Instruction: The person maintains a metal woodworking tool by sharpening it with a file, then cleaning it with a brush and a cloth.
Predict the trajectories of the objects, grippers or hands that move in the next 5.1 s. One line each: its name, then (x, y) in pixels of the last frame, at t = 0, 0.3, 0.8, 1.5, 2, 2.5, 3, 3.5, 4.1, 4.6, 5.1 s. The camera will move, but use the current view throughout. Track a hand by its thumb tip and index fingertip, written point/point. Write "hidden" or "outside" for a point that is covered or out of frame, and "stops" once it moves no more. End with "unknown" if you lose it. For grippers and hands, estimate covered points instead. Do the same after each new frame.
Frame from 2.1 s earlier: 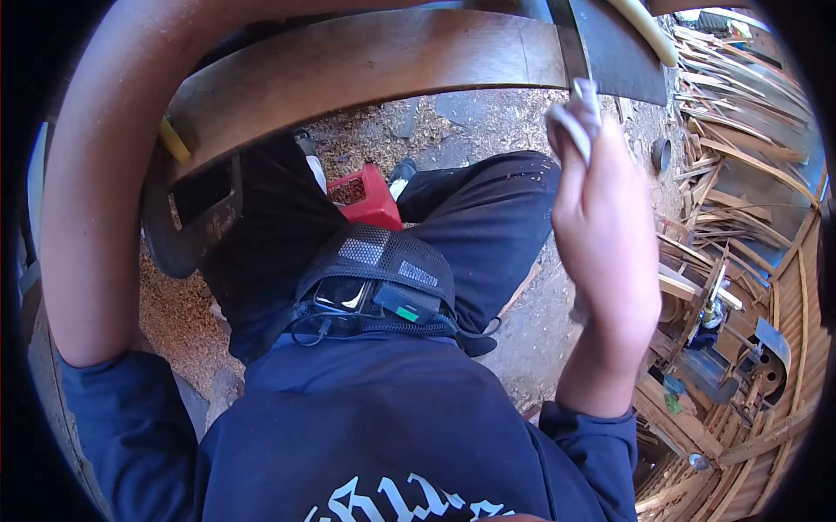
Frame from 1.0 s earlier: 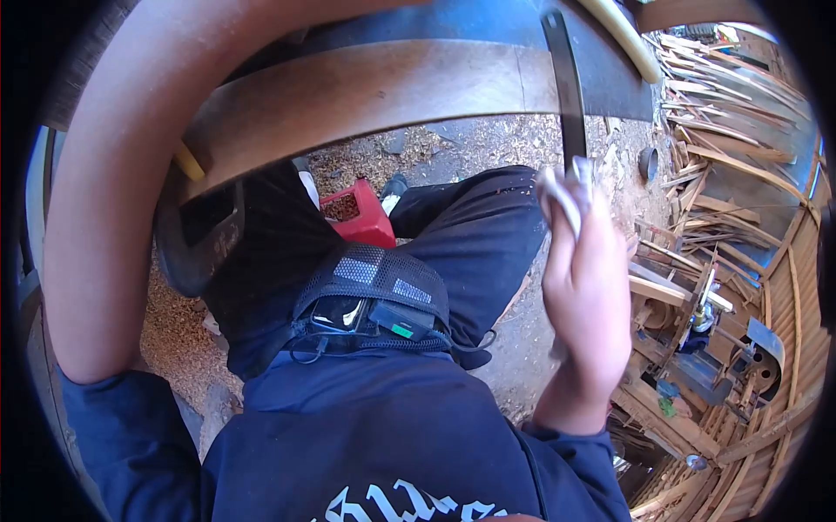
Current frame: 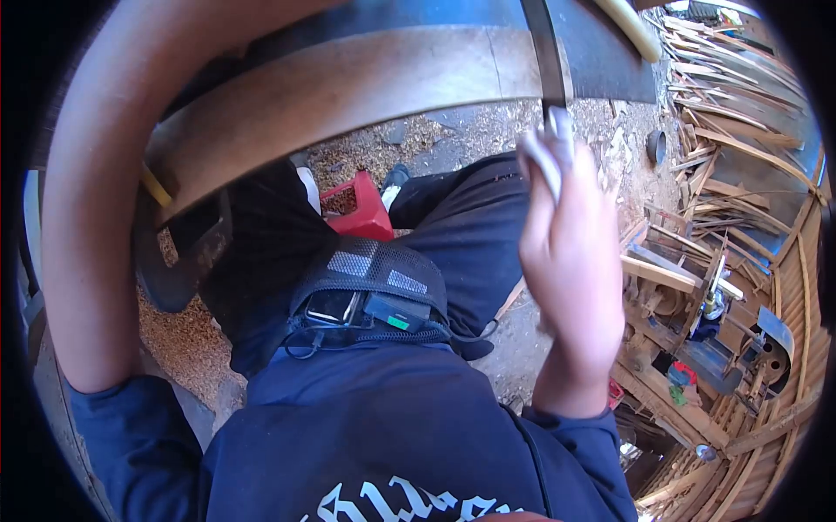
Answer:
hacksaw blade with cloth-wrapped handle: (554, 89) (552, 75) (559, 123) (558, 122) (548, 55) (550, 133) (547, 220) (545, 209) (545, 210) (540, 208) (538, 202)
yellow-handled paintbrush: hidden hidden hidden hidden hidden outside outside (556, 145) (606, 177) (644, 40) (617, 199)
left hand: outside outside outside outside outside outside (536, 4)/outside (570, 131)/(602, 107) (630, 169)/(642, 147) (628, 85)/(655, 76) (625, 201)/(640, 192)
right hand: (531, 160)/(547, 148) (531, 155)/(548, 142) (534, 176)/(546, 161) (532, 178)/(545, 165) (531, 144)/(541, 121) (536, 220)/(552, 209) (535, 244)/(517, 238) (534, 227)/(515, 221) (530, 229)/(513, 225) (525, 225)/(509, 221) (523, 221)/(509, 221)

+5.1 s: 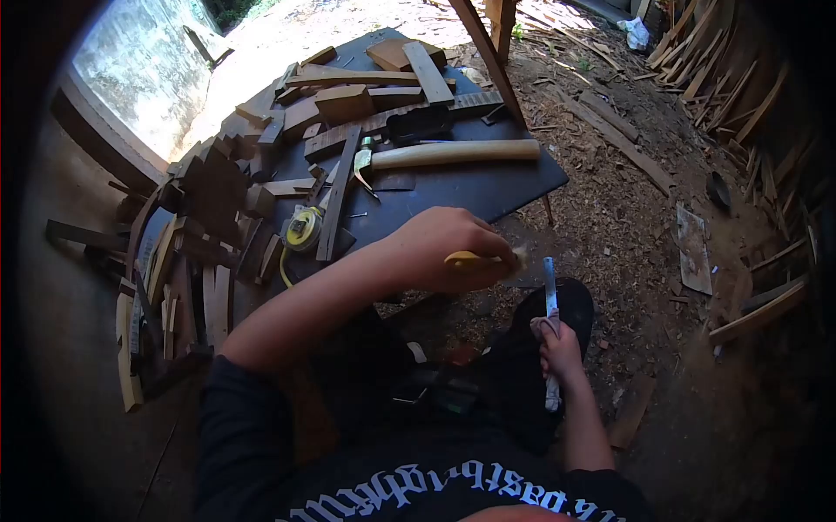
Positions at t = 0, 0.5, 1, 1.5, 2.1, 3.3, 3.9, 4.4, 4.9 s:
hacksaw blade with cloth-wrapped handle: (551, 305) (552, 306) (547, 303) (557, 296) (470, 265) (454, 229) (464, 248) (448, 218) (464, 242)
yellow-handled paintbrush: (481, 262) (416, 192) (494, 188) (406, 251) (353, 193) stops
left hand: (485, 261)/(501, 250) (440, 195)/(440, 188) (512, 211)/(514, 202) (430, 260)/(428, 259) (373, 180)/(380, 196) (376, 182)/(383, 192) stops
right hand: (543, 324)/(537, 330) (544, 324)/(535, 328) (538, 321)/(531, 326) (552, 321)/(542, 320) (483, 316)/(495, 307) (467, 276)/(480, 270) (470, 286)/(481, 280) (465, 270)/(473, 254) (471, 284)/(482, 278)

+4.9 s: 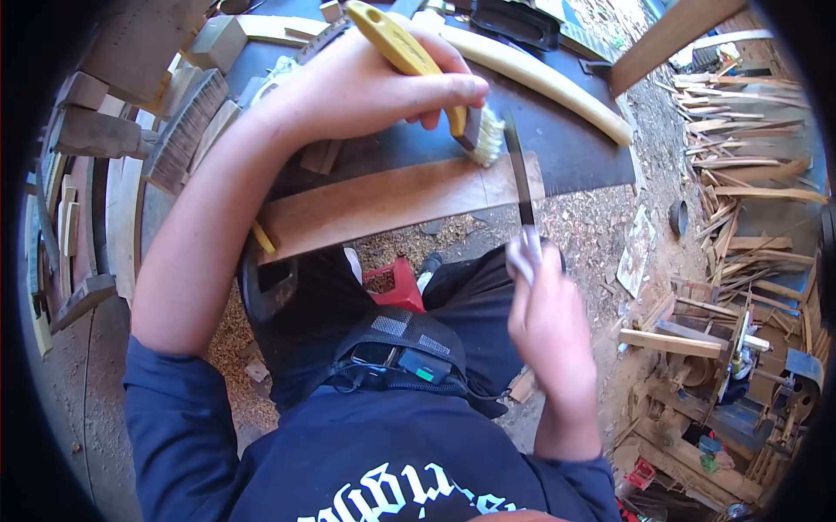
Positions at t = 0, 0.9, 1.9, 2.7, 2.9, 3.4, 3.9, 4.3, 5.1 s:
hacksaw blade with cloth-wrapped handle: (525, 206) (522, 183) (533, 221) (520, 170) (526, 223) (520, 173) (525, 223) (524, 220) (518, 171)
left hand: (482, 90)/(470, 99) (489, 100)/(476, 104) (490, 98)/(476, 105) (489, 100)/(472, 104) (490, 102)/(474, 105) (494, 102)/(478, 104) (494, 112)/(476, 110) stops
right hand: (517, 265)/(532, 262) (510, 252)/(528, 242) (529, 280)/(547, 276) (517, 250)/(535, 240) (517, 277)/(532, 267) (513, 247)/(531, 241) (512, 271)/(527, 261) (508, 268)/(525, 261) (505, 244)/(521, 231)

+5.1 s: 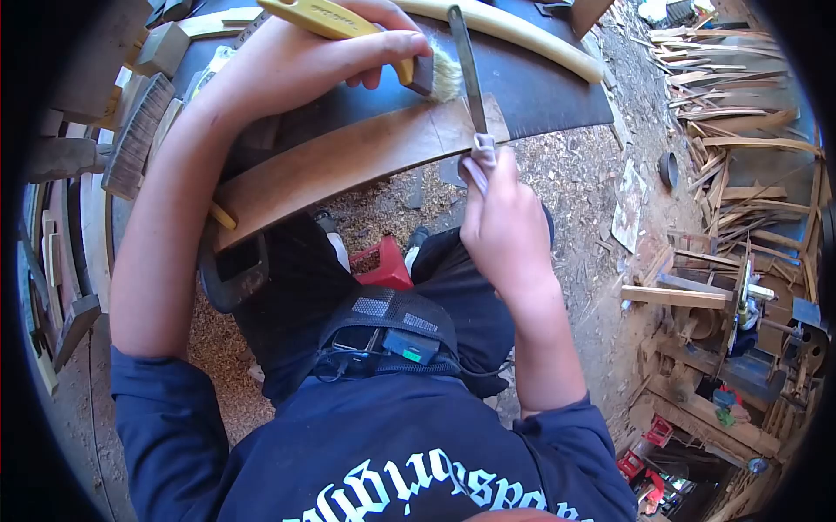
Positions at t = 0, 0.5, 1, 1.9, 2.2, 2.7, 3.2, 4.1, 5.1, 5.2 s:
hacksaw blade with cloth-wrapped handle: (478, 117) (489, 148) (506, 192) (474, 116) (466, 102) (480, 129) (481, 131) (473, 113) (465, 98) (478, 132)
yellow-handled paintbrush: (366, 34) (362, 21) (377, 41) (376, 42) (397, 54) (399, 55) (402, 61) hidden hidden (401, 61)
left hand: (421, 47)/(416, 51) (399, 19)/(399, 30) (387, 26)/(389, 29) (391, 28)/(392, 32) (401, 32)/(403, 35) (405, 33)/(405, 35) (401, 38)/(401, 34) (399, 21)/(398, 25) stops
right hand: (476, 197)/(491, 181) (489, 219)/(508, 202) (508, 271)/(520, 223) (508, 213)/(497, 144) (496, 193)/(488, 122) (499, 208)/(497, 137) (499, 212)/(493, 138) (503, 197)/(491, 120) (489, 188)/(484, 109) (494, 208)/(494, 132)

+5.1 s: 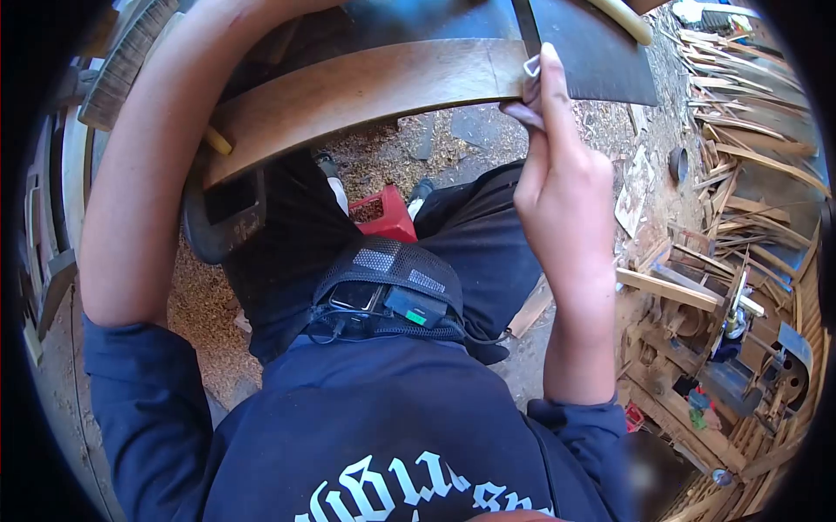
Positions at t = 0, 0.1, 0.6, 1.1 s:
hacksaw blade with cloth-wrapped handle: (530, 42) (539, 82) (539, 66) (533, 45)
right hand: (539, 145)/(553, 58) (541, 167)/(561, 85) (544, 155)/(560, 72) (536, 146)/(557, 64)

